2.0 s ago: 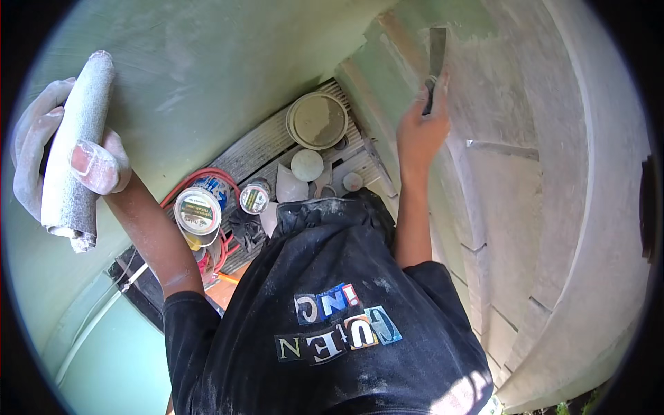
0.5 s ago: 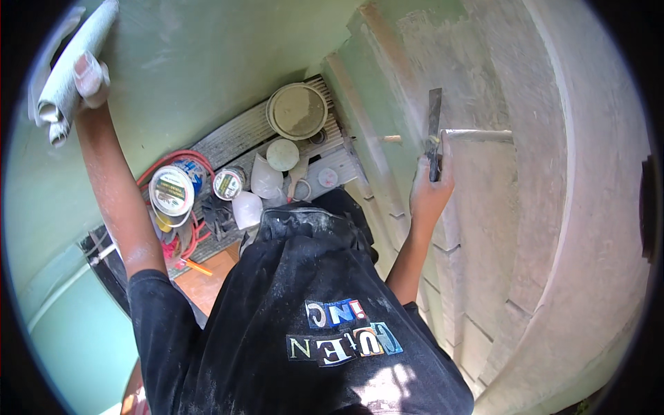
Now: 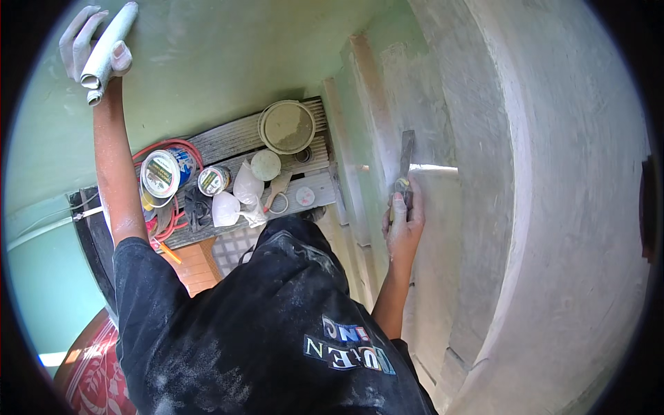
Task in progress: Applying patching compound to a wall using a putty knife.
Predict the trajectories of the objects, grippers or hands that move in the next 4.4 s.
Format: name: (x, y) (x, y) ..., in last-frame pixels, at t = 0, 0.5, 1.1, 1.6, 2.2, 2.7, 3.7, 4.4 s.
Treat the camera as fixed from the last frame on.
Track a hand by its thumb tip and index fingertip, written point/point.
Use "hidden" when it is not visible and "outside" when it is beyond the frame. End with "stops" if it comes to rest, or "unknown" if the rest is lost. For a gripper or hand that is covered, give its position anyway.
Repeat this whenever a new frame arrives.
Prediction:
rolled white sandpaper: (107, 52) (99, 64) (362, 119) (357, 110) (361, 119) (358, 104) (366, 109) (359, 112)
putty knife with dark handle: (405, 174) (403, 156) (388, 117) (388, 100) (389, 113) (383, 100) (389, 97) (384, 107)
left hand: (116, 21)/(98, 11) (112, 85)/(100, 61) (380, 123)/(391, 84) (373, 110)/(389, 86) (378, 118)/(392, 90) (376, 102)/(388, 78) (379, 101)/(388, 84) (373, 109)/(388, 91)
right hand: (398, 194)/(404, 177) (402, 168)/(397, 162) (384, 133)/(394, 126) (384, 122)/(394, 115) (380, 130)/(394, 121) (379, 119)/(390, 113) (383, 113)/(392, 105) (376, 126)/(387, 118)

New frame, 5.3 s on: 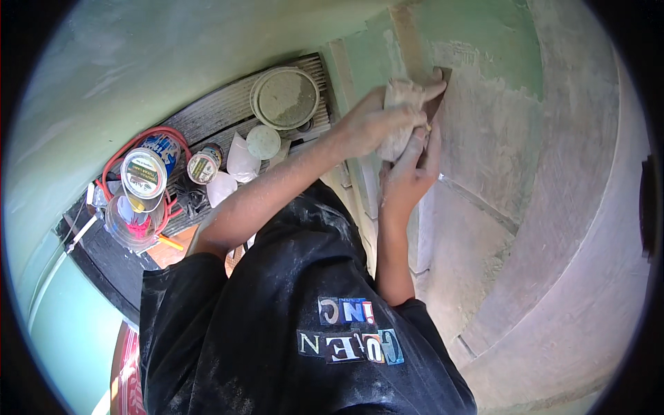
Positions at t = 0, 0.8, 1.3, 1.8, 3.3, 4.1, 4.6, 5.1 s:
rolled white sandpaper: (400, 118) (390, 96) (394, 106) (389, 92) (397, 96) (400, 77) (399, 101) (388, 69)
putty knife with dark handle: (430, 112) (420, 89) (425, 101) (420, 91) (429, 91) (429, 74) (429, 98) (421, 70)
left hand: (419, 121)/(434, 92) (415, 101)/(429, 69) (414, 101)/(428, 74) (411, 93)/(427, 68) (420, 99)/(436, 64) (423, 85)/(423, 55) (425, 93)/(431, 63) (411, 67)/(415, 54)
right hand: (414, 132)/(421, 119) (412, 117)/(414, 105) (411, 115)/(420, 99) (405, 110)/(412, 95) (414, 107)/(423, 93) (424, 92)/(420, 79) (429, 108)/(420, 94) (421, 89)/(411, 79)

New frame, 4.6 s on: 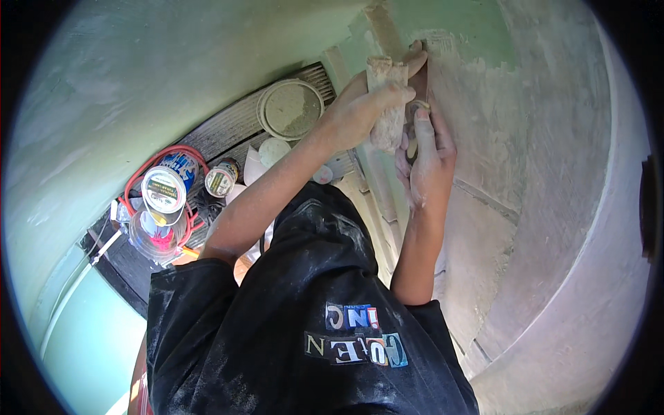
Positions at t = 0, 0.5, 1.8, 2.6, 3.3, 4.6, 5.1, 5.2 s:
rolled white sandpaper: (388, 102) (375, 70) (381, 68) (386, 71) (378, 70) (381, 93) (388, 88) (385, 82)
putty knife with dark handle: (419, 94) (409, 67) (409, 69) (408, 73) (407, 69) (409, 92) (420, 88) (419, 83)
left hand: (409, 90)/(417, 58) (395, 65)/(403, 52) (395, 57)/(411, 45) (406, 64)/(411, 41) (396, 62)/(404, 42) (398, 84)/(409, 61) (405, 80)/(423, 54) (401, 69)/(420, 51)
right hand: (420, 104)/(414, 92) (410, 87)/(402, 77) (408, 84)/(404, 74) (408, 90)/(404, 78) (410, 85)/(402, 77) (410, 101)/(403, 90) (422, 103)/(416, 91) (420, 99)/(410, 87)

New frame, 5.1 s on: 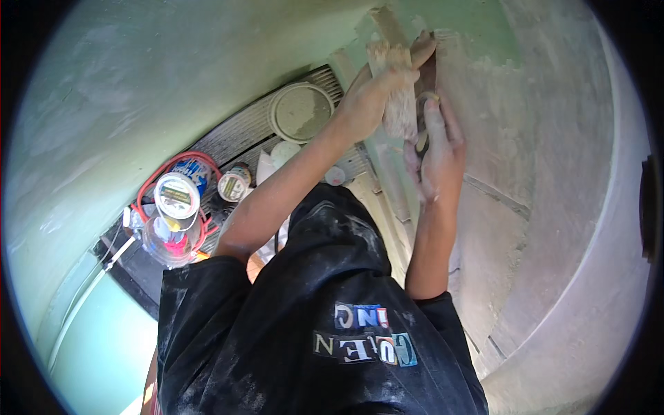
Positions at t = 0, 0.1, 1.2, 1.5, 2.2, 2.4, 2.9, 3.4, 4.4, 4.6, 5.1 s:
rolled white sandpaper: (395, 89) (393, 83) (383, 60) (390, 69) (383, 59) (390, 82) (385, 67) (389, 80) (386, 72) (382, 58) (388, 76)
putty knife with dark handle: (426, 87) (426, 82) (417, 62) (418, 75) (418, 62) (423, 84) (416, 72) (418, 81) (413, 73) (410, 63) (414, 78)
left hand: (412, 80)/(427, 54) (407, 70)/(424, 51) (392, 40)/(417, 31) (398, 56)/(415, 43) (387, 42)/(414, 33) (388, 53)/(412, 41) (394, 48)/(418, 39) (398, 58)/(421, 45) (386, 47)/(410, 35) (386, 40)/(404, 31) (395, 52)/(414, 44)
right hand: (429, 102)/(422, 90) (427, 98)/(417, 87) (423, 79)/(409, 72) (423, 92)/(415, 82) (428, 78)/(413, 74) (429, 88)/(416, 82) (420, 86)/(410, 78) (422, 91)/(411, 84) (421, 87)/(406, 82) (417, 76)/(402, 70) (419, 93)/(411, 82)

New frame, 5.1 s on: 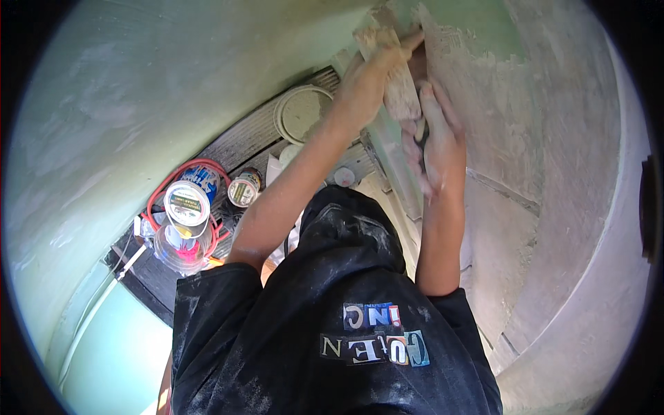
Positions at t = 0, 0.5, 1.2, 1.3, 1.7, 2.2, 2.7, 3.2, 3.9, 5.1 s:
rolled white sandpaper: (392, 75) (394, 53) (391, 49) (390, 55) (397, 66) (395, 51) (406, 73) (415, 105) (417, 119) (407, 110)
putty knife with dark handle: (419, 76) (418, 57) (417, 50) (416, 55) (425, 70) (421, 53) (430, 73) (442, 97) (447, 113) (436, 102)
left hand: (398, 49)/(416, 40) (398, 30)/(408, 30) (396, 24)/(407, 14) (395, 33)/(405, 23) (401, 39)/(418, 25) (402, 28)/(416, 19) (414, 50)/(432, 44) (422, 79)/(439, 58) (425, 98)/(443, 73) (415, 95)/(432, 69)
right hand: (425, 91)/(416, 80) (422, 67)/(406, 61) (425, 62)/(409, 57) (425, 69)/(409, 66) (434, 78)/(415, 76) (426, 69)/(412, 60) (433, 93)/(422, 81) (446, 104)/(432, 94) (449, 126)/(438, 109) (443, 121)/(429, 108)

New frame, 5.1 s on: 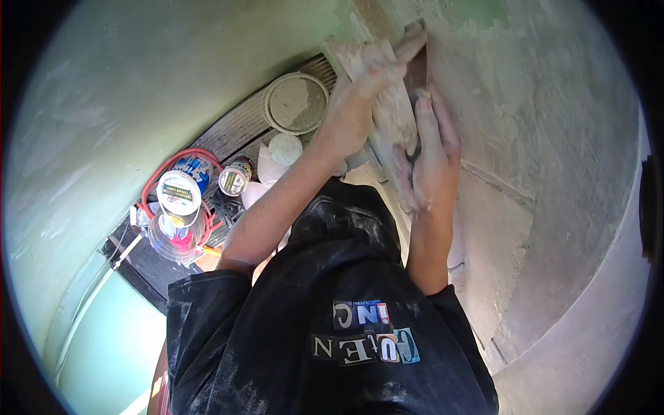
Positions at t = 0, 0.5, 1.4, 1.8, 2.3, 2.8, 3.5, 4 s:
rolled white sandpaper: (384, 93) (393, 114) (389, 107) (388, 106) (384, 94) (391, 104) (388, 93) (392, 105)
putty knife with dark handle: (418, 85) (428, 102) (420, 97) (421, 97) (415, 87) (423, 92) (423, 83) (428, 94)
left hand: (390, 76)/(414, 50) (402, 88)/(428, 61) (394, 82)/(423, 57) (395, 80)/(426, 58) (390, 79)/(419, 55) (397, 85)/(426, 56) (400, 88)/(424, 55) (400, 79)/(426, 50)
right hand: (425, 105)/(413, 93) (431, 115)/(418, 104) (429, 111)/(416, 100) (427, 109)/(414, 100) (425, 105)/(417, 96) (427, 110)/(418, 96) (430, 101)/(414, 91) (440, 108)/(422, 95)

